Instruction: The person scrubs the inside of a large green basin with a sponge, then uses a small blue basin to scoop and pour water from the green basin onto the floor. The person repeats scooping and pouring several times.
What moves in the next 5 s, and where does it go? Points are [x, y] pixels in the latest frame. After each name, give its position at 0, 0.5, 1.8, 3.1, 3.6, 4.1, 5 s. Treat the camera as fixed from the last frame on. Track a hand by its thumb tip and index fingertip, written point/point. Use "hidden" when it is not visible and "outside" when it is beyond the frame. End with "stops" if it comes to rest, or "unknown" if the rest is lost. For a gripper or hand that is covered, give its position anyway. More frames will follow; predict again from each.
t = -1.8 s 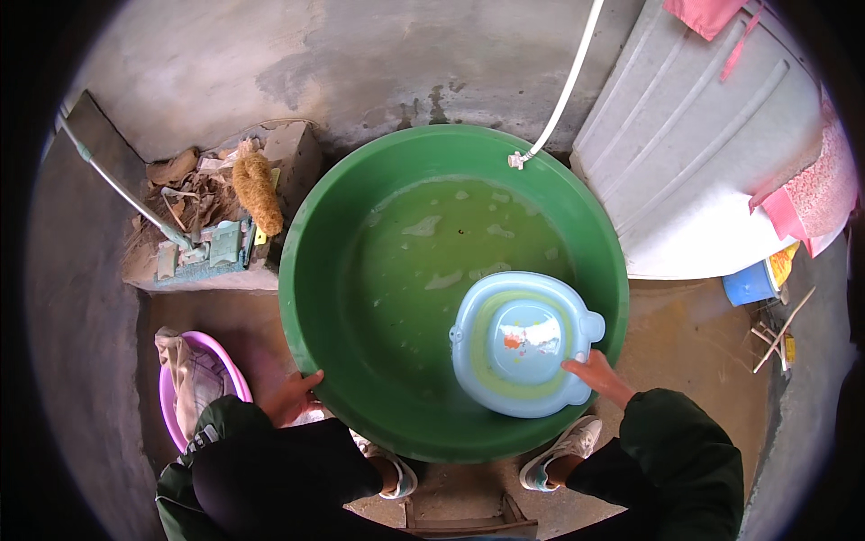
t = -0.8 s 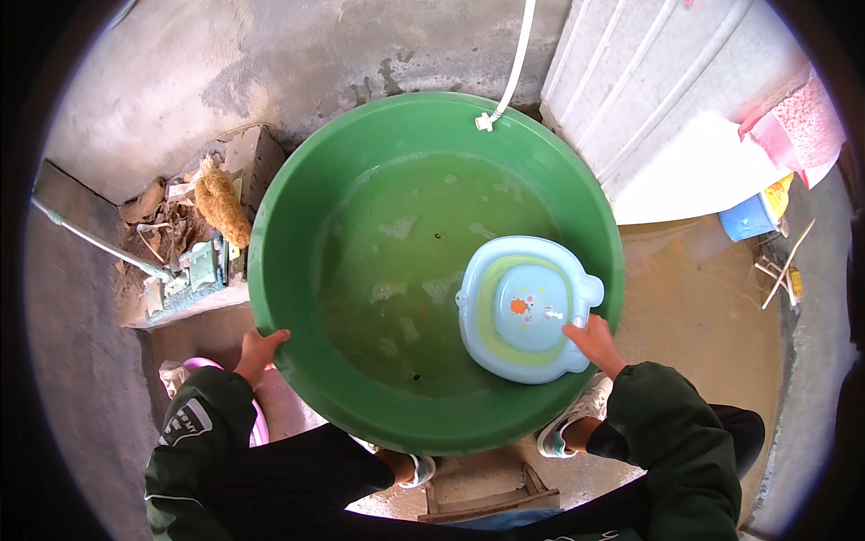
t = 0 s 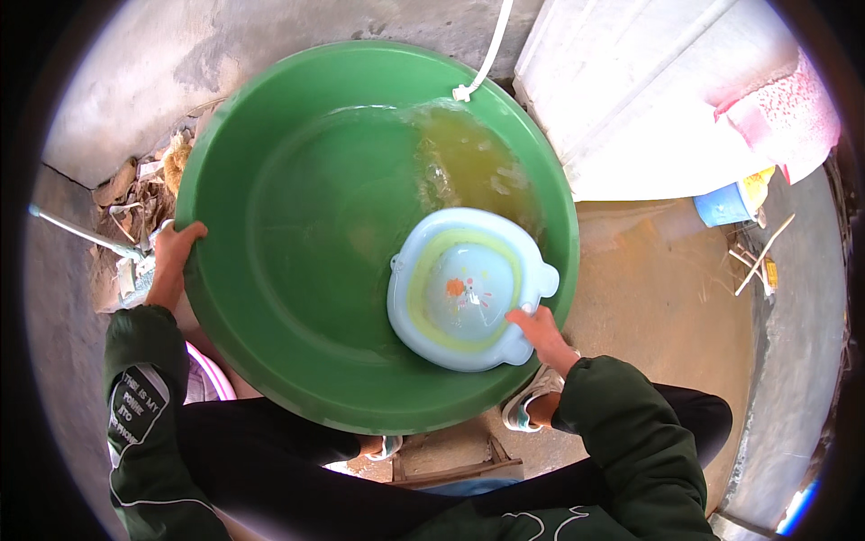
large green basin: [378, 238] [376, 236] [378, 232] [422, 174] [431, 172] [381, 232] [401, 253]
small blue basin: [468, 289] [506, 144] [462, 254] [629, 415] [607, 455] [615, 433] [643, 316]
left hand: [200, 228]/[198, 226] [194, 224]/[190, 223] [196, 231]/[197, 230] [255, 240]/[260, 245] [279, 247]/[284, 246] [204, 296]/[217, 283] [216, 345]/[215, 338]
right hand: [509, 314]/[508, 316] [551, 174]/[558, 158] [516, 286]/[507, 280] [623, 453]/[619, 445] [590, 487]/[588, 480] [602, 469]/[601, 464] [646, 361]/[638, 355]

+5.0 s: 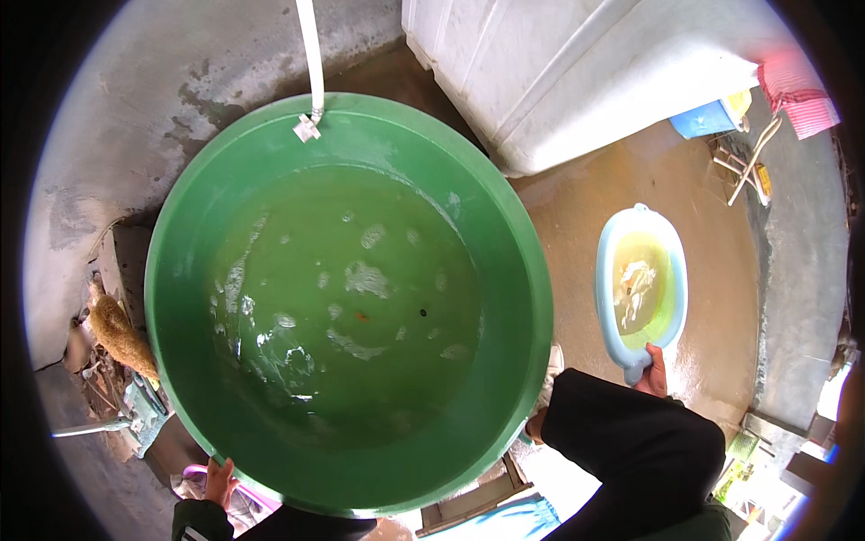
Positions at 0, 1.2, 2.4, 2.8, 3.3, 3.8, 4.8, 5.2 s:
large green basin: [347, 304] [420, 418] stops
small blue basin: [641, 289] [689, 411] [680, 532] outside outside outside [664, 539] outside
left hand: [230, 461]/[226, 451] outside outside outside outside outside outside outside
right hand: [651, 344]/[641, 333] [695, 473]/[687, 456] outside outside outside outside outside outside

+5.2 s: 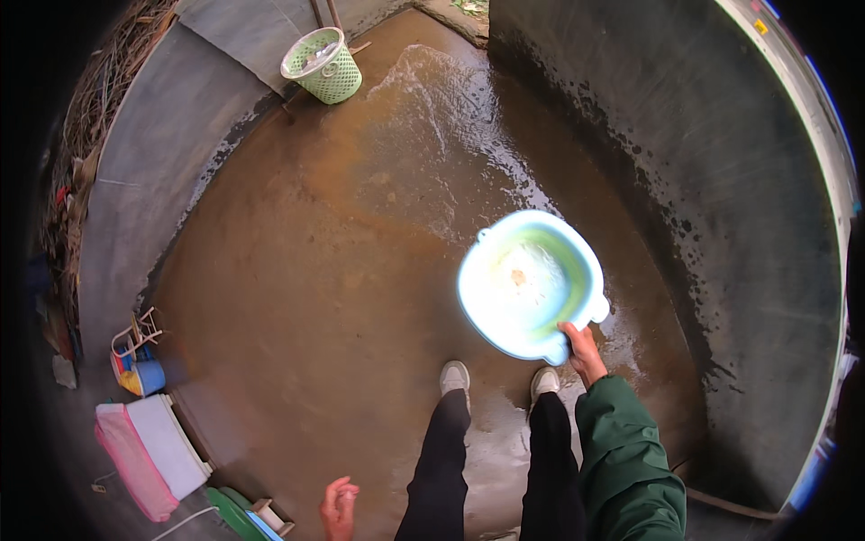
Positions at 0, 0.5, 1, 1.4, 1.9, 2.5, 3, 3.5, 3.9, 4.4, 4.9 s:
small blue basin: [531, 285] [668, 355] [513, 285] [521, 274] [658, 332] [424, 197] [431, 253] [308, 325] [243, 401] [211, 437] [208, 473]
left hand: [351, 494]/[349, 483] [498, 521]/[498, 511] [497, 525]/[494, 514] [504, 519]/[500, 508] [510, 522]/[505, 505] [409, 511]/[404, 490] [366, 482]/[359, 468] [317, 531]/[315, 527] outside outside outside
right hand: [561, 324]/[559, 315] [686, 380]/[686, 371] [542, 304]/[543, 300] [561, 298]/[557, 290] [677, 350]/[678, 348] [441, 190]/[450, 192] [456, 248]/[462, 249] [321, 325]/[328, 325] [245, 401]/[252, 400] [208, 436]/[215, 435] [203, 473]/[207, 470]

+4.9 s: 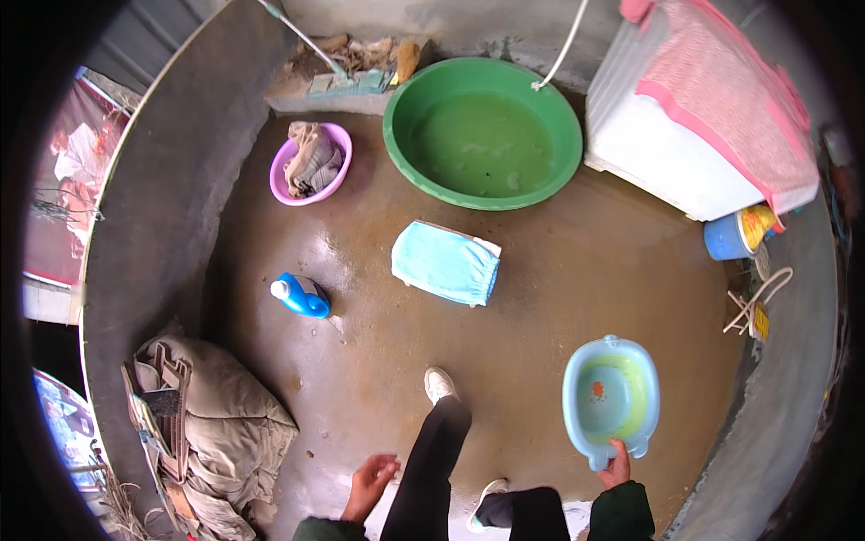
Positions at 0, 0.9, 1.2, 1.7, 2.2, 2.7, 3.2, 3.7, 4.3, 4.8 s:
large green basin: [482, 133] [482, 133] [482, 133] [482, 133] [482, 133] [482, 133] [482, 133] [482, 133] [483, 143] [475, 160]
small blue basin: [611, 399] [629, 271] [622, 267] [612, 258] [598, 226] [568, 179] [519, 184] [525, 186] [516, 179] [512, 215]
wooden stool with blue cover: [446, 262] [444, 271] [421, 282] [369, 324] [384, 308] stops
left hand: [394, 466]/[395, 459] [440, 295]/[440, 297] [411, 306]/[410, 307] [355, 345]/[350, 348] [358, 317]/[337, 310] [395, 228]/[389, 219] [403, 183]/[403, 178] [381, 169]/[370, 173] [401, 178]/[393, 185] [385, 197]/[377, 200]
right hand: [615, 438]/[609, 433] [639, 300]/[631, 304] [633, 295]/[625, 300] [624, 286]/[619, 289] [617, 251]/[615, 253] [590, 199]/[591, 203] [535, 198]/[540, 201] [534, 205]/[537, 211] [533, 194]/[543, 207] [529, 231]/[540, 246]

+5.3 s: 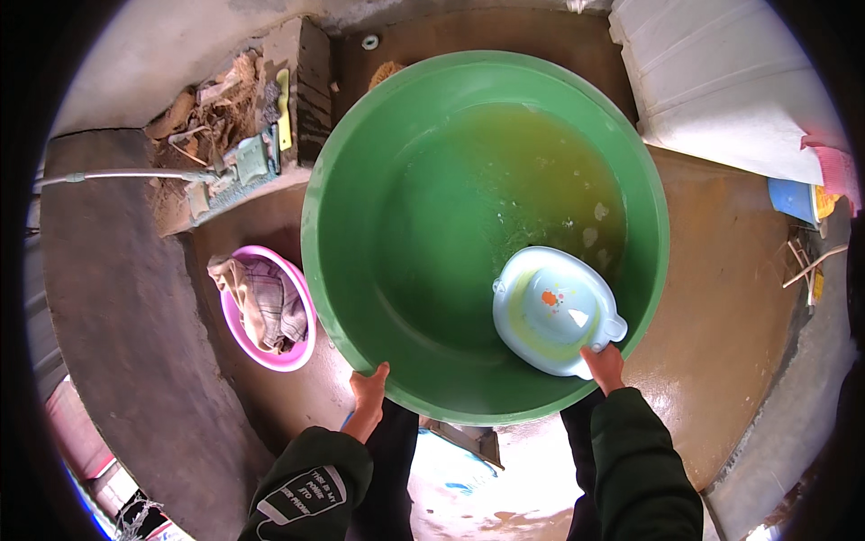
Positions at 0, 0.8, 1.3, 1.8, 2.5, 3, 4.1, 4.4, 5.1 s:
large green basin: [484, 237] [510, 244] [520, 238] stops
small blue basin: [556, 311] [590, 278] [594, 274] [559, 260] [537, 264] [575, 283] [556, 285] [546, 279] [561, 282]
brown bristle scrub brush: [385, 73] [385, 73] [385, 73] [385, 73] [346, 95] [479, 210] [299, 154] [255, 122] [263, 118]
left hand: [386, 366]/[375, 365] [445, 393]/[440, 386] [487, 392]/[483, 403] [346, 177]/[344, 164] [354, 130]/[351, 117] [445, 249]/[453, 227] [292, 185]/[294, 154] [254, 147]/[247, 122] [282, 173]/[271, 170]
right hand: [583, 350]/[594, 349] [624, 307]/[630, 302] [629, 303]/[635, 293] [587, 294]/[597, 284] [563, 300]/[572, 294] [596, 321]/[601, 314] [582, 318]/[590, 307] [572, 314]/[581, 302] [578, 323]/[588, 314]

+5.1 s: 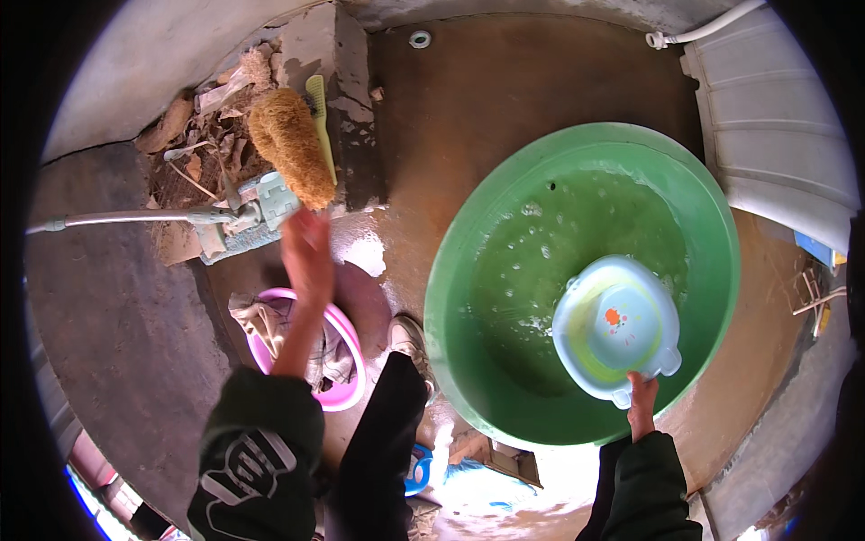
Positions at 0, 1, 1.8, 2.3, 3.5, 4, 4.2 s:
large green basin: [581, 284] [587, 290] [610, 317] [583, 347] [574, 352] stops
small blue basin: [616, 329] [633, 369] [657, 378] [655, 317] [624, 179] [599, 151] [636, 189]
left hand: [325, 220]/[309, 213] [460, 419]/[459, 413] [495, 476]/[493, 469] [468, 506]/[468, 496] [500, 492]/[501, 488] stops
right hand: [630, 372]/[637, 361] [653, 399]/[649, 395] [670, 410]/[666, 406] [654, 347]/[658, 344] [691, 234]/[688, 210] [676, 197]/[667, 185] [699, 239]/[690, 220]

